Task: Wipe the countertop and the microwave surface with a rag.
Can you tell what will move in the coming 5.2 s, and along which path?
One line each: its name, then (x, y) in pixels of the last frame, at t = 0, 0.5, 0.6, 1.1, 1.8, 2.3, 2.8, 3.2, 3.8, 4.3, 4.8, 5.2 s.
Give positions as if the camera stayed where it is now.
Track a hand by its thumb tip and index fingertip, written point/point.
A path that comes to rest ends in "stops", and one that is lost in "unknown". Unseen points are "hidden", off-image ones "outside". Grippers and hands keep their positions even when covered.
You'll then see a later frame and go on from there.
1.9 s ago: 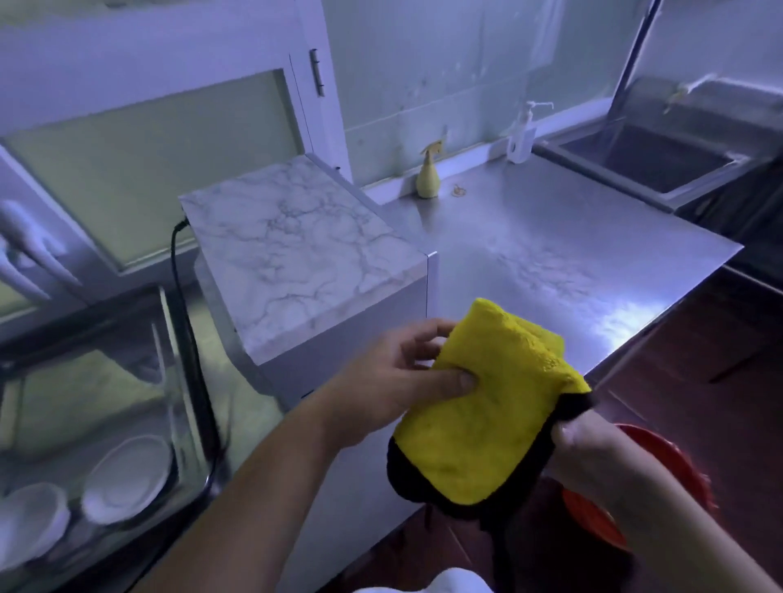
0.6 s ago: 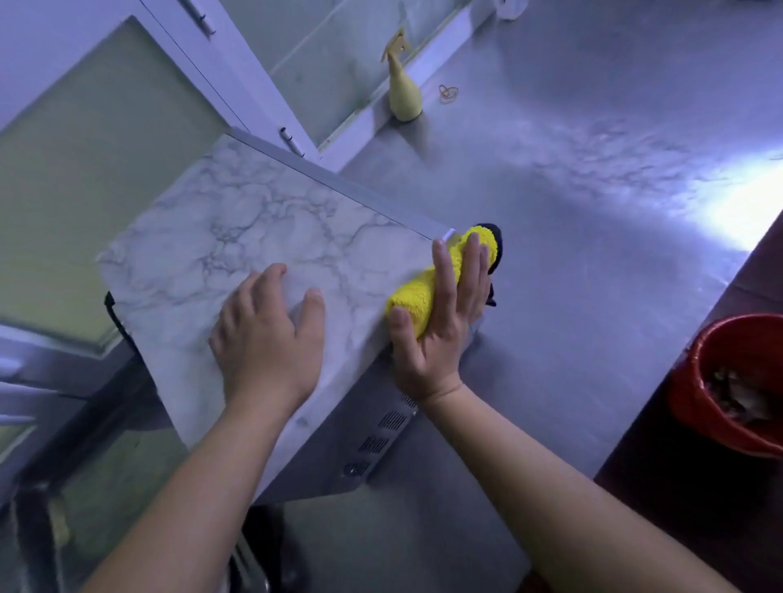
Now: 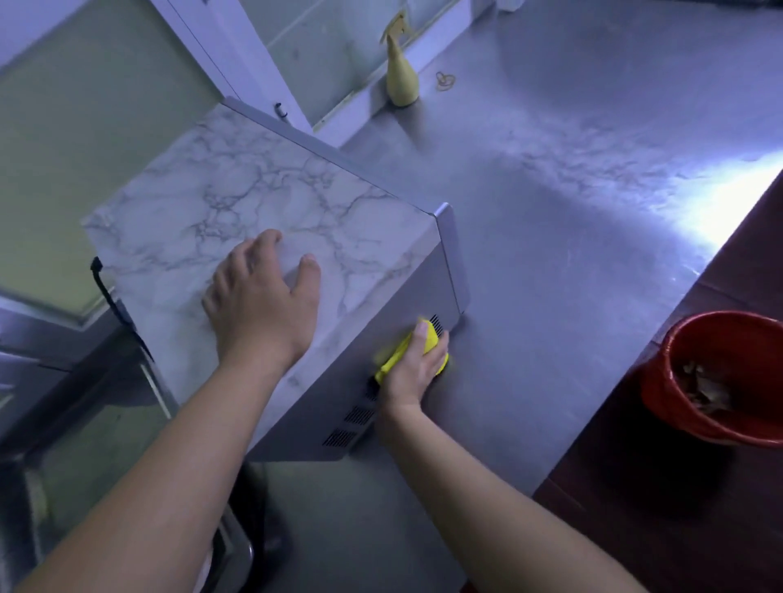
yellow rag with black trim: (406, 352) (364, 426) (405, 431) (369, 279) (433, 326) (402, 420) (302, 353) (324, 343) (395, 379) (370, 438) (364, 366) (407, 372)
left hand: (304, 257)/(275, 236) (299, 254)/(271, 234) (299, 254)/(271, 234) (302, 256)/(272, 233) (305, 258)/(278, 235) (302, 256)/(275, 236) (271, 278)/(272, 237) (267, 283)/(274, 242) stops
right hand: (422, 326)/(444, 329) (396, 384)/(358, 399) (438, 381)/(390, 403) (312, 327)/(362, 226) (418, 327)/(454, 307) (426, 410)/(435, 406) (259, 399)/(297, 309) (315, 363)/(329, 315) (396, 377)/(429, 364) (402, 411)/(384, 379) (338, 388)/(373, 355) (406, 372)/(436, 352)

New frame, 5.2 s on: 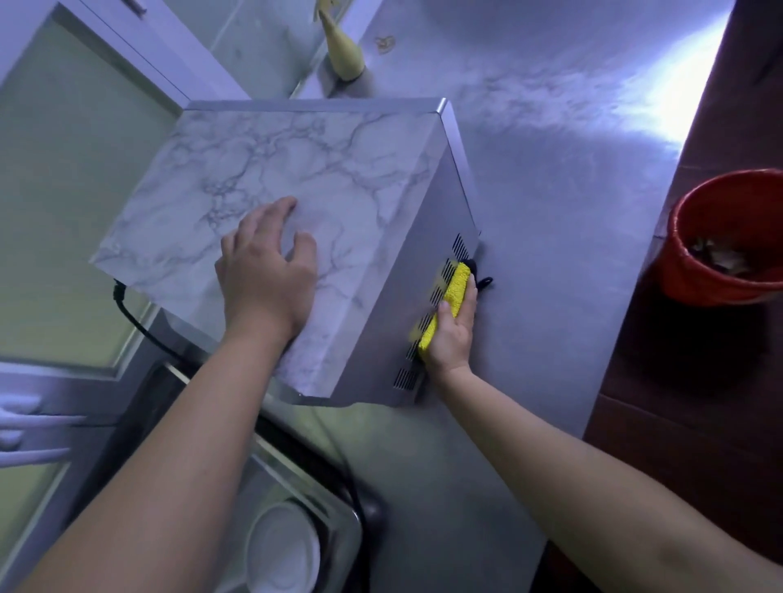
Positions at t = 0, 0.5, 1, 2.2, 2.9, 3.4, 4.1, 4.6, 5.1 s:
yellow rag with black trim: (448, 303) (323, 351) (411, 361) (431, 316) (475, 533) (558, 492) (586, 232) (635, 96) (474, 15)
left hand: (298, 233)/(290, 198) (295, 233)/(287, 200) (297, 231)/(290, 197) (296, 234)/(289, 202) (298, 231)/(288, 201) (295, 231)/(283, 210) (300, 233)/(285, 211) (308, 247)/(280, 222) (312, 230)/(270, 248)
right hand: (448, 303)/(469, 277) (321, 355)/(360, 295) (414, 364)/(441, 335) (431, 311)/(460, 291) (482, 461)/(448, 474) (572, 444)/(553, 405) (579, 214)/(574, 192) (571, 179)/(581, 184) (232, 138)/(223, 129)

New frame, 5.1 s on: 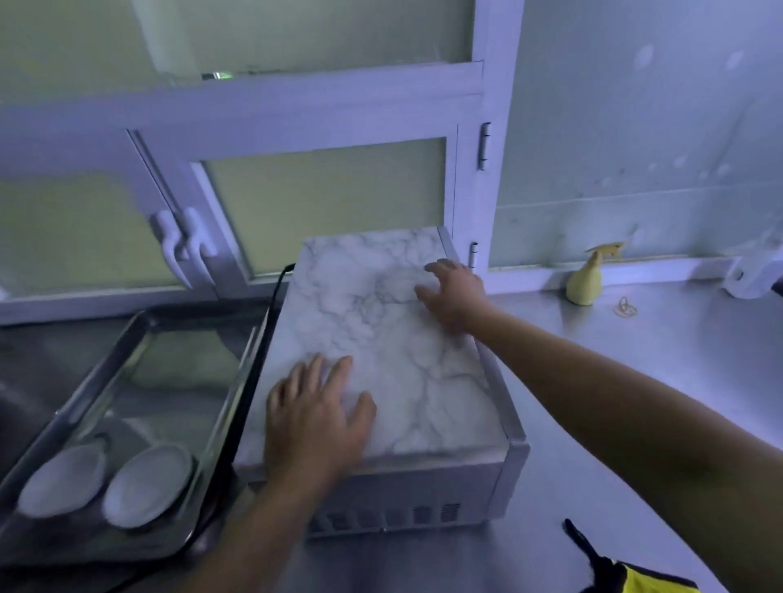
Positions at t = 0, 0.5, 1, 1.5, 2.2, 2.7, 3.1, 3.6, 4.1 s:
microwave with marble-patterned top: (382, 373) (388, 383) (393, 377) (384, 383) (389, 394) (384, 389) (385, 381) (373, 395) (365, 393)
left hand: (363, 397)/(346, 364) (365, 409)/(349, 372) (363, 410)/(350, 377) (362, 411)/(346, 377) (355, 423)/(347, 383) (250, 365)/(265, 336) (239, 315)/(239, 293) (241, 299)/(236, 286) (250, 416)/(244, 374)
right hand: (418, 286)/(426, 271) (393, 237)/(416, 234) (418, 255)/(440, 240) (413, 254)/(430, 239) (439, 244)/(462, 238) (490, 287)/(536, 285) (506, 321)/(564, 328) (508, 376)/(561, 383) (418, 412)/(435, 372)

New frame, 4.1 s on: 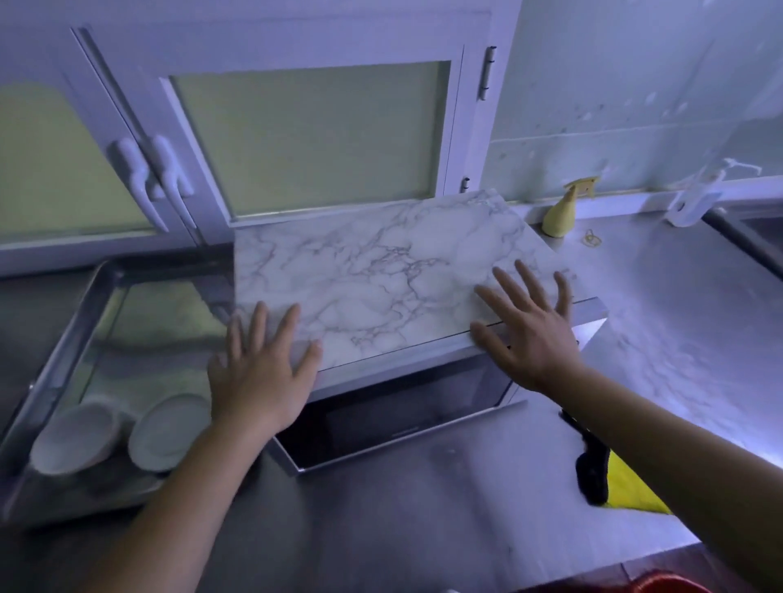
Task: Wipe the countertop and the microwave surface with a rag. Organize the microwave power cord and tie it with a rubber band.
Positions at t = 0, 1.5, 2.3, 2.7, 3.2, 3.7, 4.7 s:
yellow rag with black trim: (626, 481) (626, 481) (638, 476) (680, 376) (566, 497) (569, 489) (576, 494)
microwave with marble-patterned top: (401, 318) (376, 283) stops
left hand: (315, 342)/(293, 305) (478, 564)/(492, 562) (545, 493)/(550, 485) (556, 461)/(558, 455) (482, 504)/(481, 494) (523, 491)/(505, 473) (530, 517)/(529, 513)
right hand: (478, 322)/(479, 289) (668, 547)/(662, 527) (662, 456)/(643, 450) (690, 400)/(673, 385) (565, 458)/(556, 439) (576, 427)/(571, 419) (554, 444)/(550, 434)

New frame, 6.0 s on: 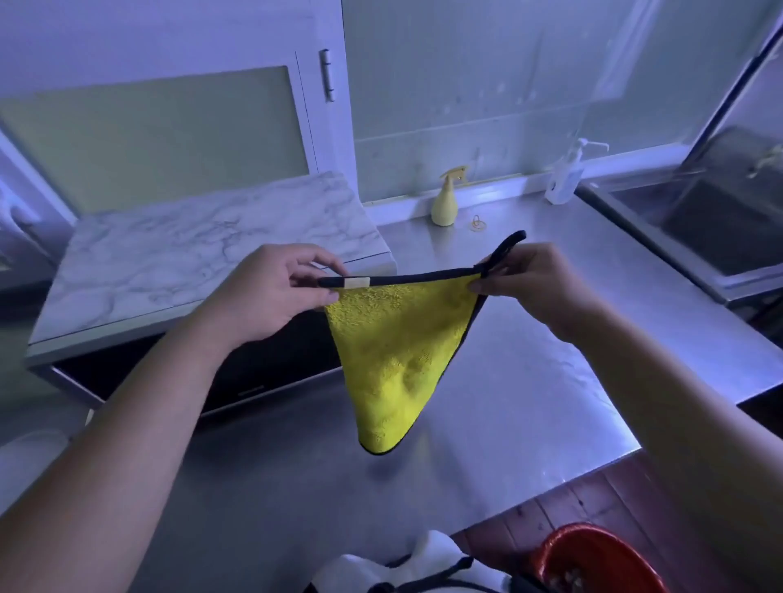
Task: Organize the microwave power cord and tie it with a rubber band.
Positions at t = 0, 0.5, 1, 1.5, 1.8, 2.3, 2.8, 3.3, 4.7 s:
yellow rag with black trim: (398, 348) (452, 325) (431, 463) (430, 439) (426, 439) (425, 435) (438, 432) (451, 407) (517, 224)
left hand: (336, 300)/(346, 275) (395, 340)/(406, 324) (371, 534)/(386, 523) (386, 393)/(396, 383) (419, 418)/(408, 384) (418, 420)/(400, 377) (404, 425)/(392, 422) (424, 385)/(428, 376) (513, 218)/(511, 204)
right hand: (475, 292)/(476, 278) (541, 337)/(542, 323) (495, 538)/(491, 532) (476, 400)/(472, 399) (431, 417)/(438, 389) (429, 418)/(448, 383) (464, 434)/(483, 430) (491, 396)/(485, 381) (551, 196)/(548, 184)

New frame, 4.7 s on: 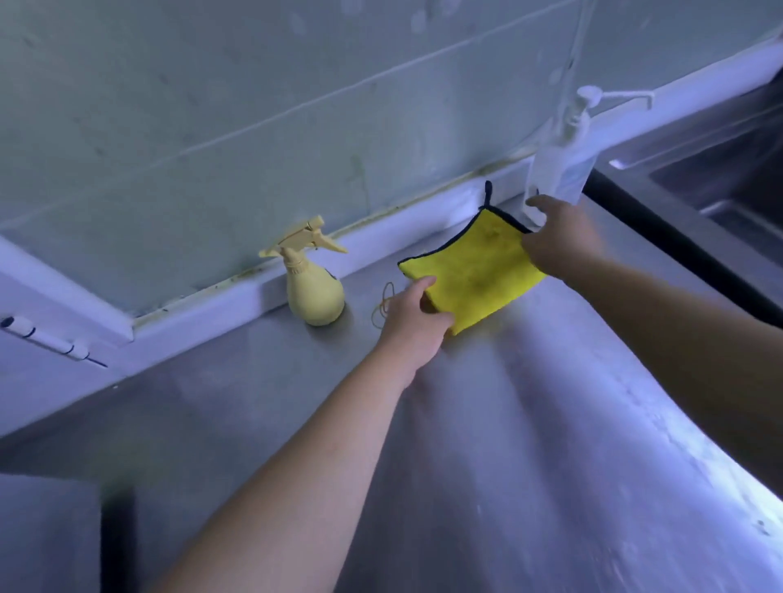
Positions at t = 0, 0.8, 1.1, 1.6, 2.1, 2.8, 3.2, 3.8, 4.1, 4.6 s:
left hand: (448, 313)/(442, 273) (407, 500)/(353, 436) (370, 589)/(317, 498) unknown
right hand: (529, 236)/(522, 205) (407, 316)/(422, 263) (386, 319)/(409, 278) outside unknown

